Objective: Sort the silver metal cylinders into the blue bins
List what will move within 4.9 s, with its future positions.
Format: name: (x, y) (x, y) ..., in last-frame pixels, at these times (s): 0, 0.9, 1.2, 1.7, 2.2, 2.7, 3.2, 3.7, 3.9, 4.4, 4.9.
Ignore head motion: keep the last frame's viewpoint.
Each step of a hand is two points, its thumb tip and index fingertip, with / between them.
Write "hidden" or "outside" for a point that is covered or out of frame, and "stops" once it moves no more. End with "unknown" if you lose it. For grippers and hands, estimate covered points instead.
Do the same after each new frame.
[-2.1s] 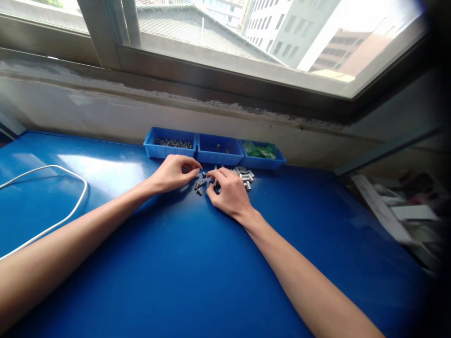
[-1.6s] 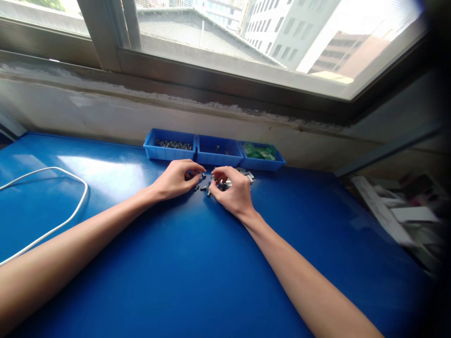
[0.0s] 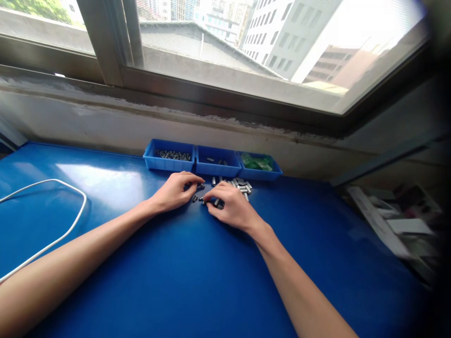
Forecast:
short metal cylinder: (202, 199) (209, 182) (204, 174) (181, 153) hidden hidden hidden hidden hidden hidden hidden
short metal cylinder: hidden hidden hidden hidden (206, 187) (204, 187) (193, 163) hidden hidden hidden hidden
short metal cylinder: hidden hidden hidden hidden hidden hidden (198, 198) (198, 198) (200, 196) (209, 191) (204, 190)
left hand: (197, 184)/(205, 184) (207, 189)/(210, 182) (206, 176)/(201, 172) (184, 151)/(182, 153) (202, 177)/(202, 176) (206, 186)/(206, 182) (194, 166)/(189, 162) (198, 170)/(194, 166) (202, 185)/(201, 180) (201, 190)/(205, 179) (204, 195)/(207, 184)
right hand: (212, 202)/(205, 203) (212, 186)/(213, 183) (212, 183)/(213, 181) (205, 193)/(199, 187) (209, 188)/(205, 187) (209, 191)/(206, 188) (205, 194)/(205, 191) (199, 200)/(196, 199) (202, 197)/(197, 196) (212, 185)/(210, 184) (208, 191)/(206, 186)

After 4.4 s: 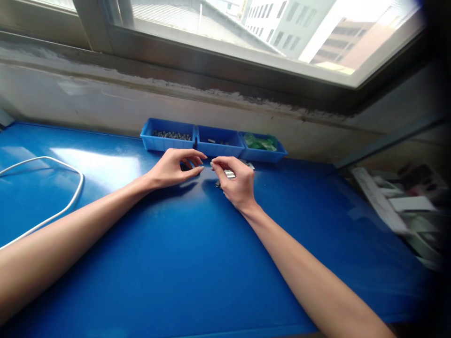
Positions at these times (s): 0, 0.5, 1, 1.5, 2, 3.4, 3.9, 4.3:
short metal cylinder: (212, 168) (206, 167) (201, 157) hidden hidden hidden hidden hidden
short metal cylinder: hidden hidden (200, 175) (200, 175) (204, 177) (204, 169) (182, 133) hidden
left hand: (203, 169)/(207, 159) (207, 173)/(209, 163) (203, 160)/(200, 155) (186, 132)/(185, 128) (198, 162)/(202, 159) (204, 168)/(204, 164) (188, 134)/(185, 129) (212, 168)/(213, 159)
right hand: (215, 164)/(212, 163) (210, 170)/(208, 165) (208, 173)/(211, 172) (204, 179)/(197, 179) (208, 177)/(204, 171) (206, 176)/(203, 173) (234, 154)/(232, 155) (248, 155)/(248, 161)

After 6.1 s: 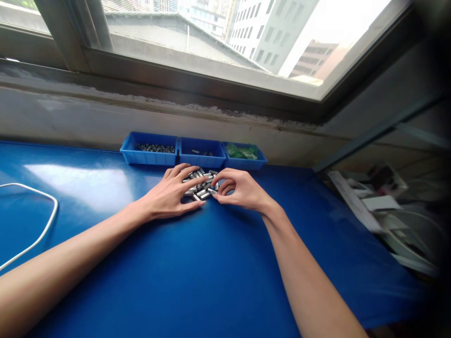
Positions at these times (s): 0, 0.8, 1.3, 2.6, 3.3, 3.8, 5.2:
silver metal cylinder: (213, 192) (217, 151) hidden hidden hidden hidden hidden
silver metal cylinder: hidden (223, 186) (225, 187) (210, 177) hidden hidden hidden
left hand: (203, 203)/(208, 178) (201, 198)/(207, 177) (201, 194)/(205, 173) (202, 195)/(207, 183) (197, 191)/(206, 167) (196, 195)/(209, 170) (180, 177)/(183, 172)
right hand: (216, 196)/(213, 187) (214, 153)/(219, 149) (223, 188)/(220, 182) (215, 176)/(216, 172) (205, 175)/(202, 163) (202, 173)/(201, 168) (206, 170)/(200, 168)

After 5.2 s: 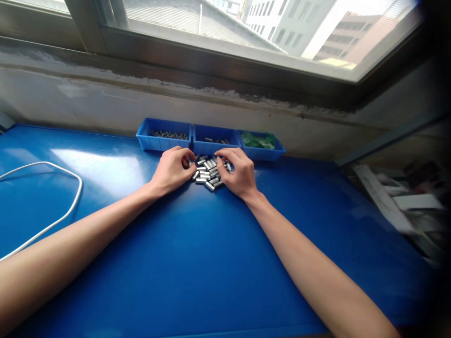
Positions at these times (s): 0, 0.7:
left hand: (193, 164)/(196, 160) (206, 160)/(199, 156)
right hand: (220, 159)/(214, 156) (208, 170)/(206, 162)

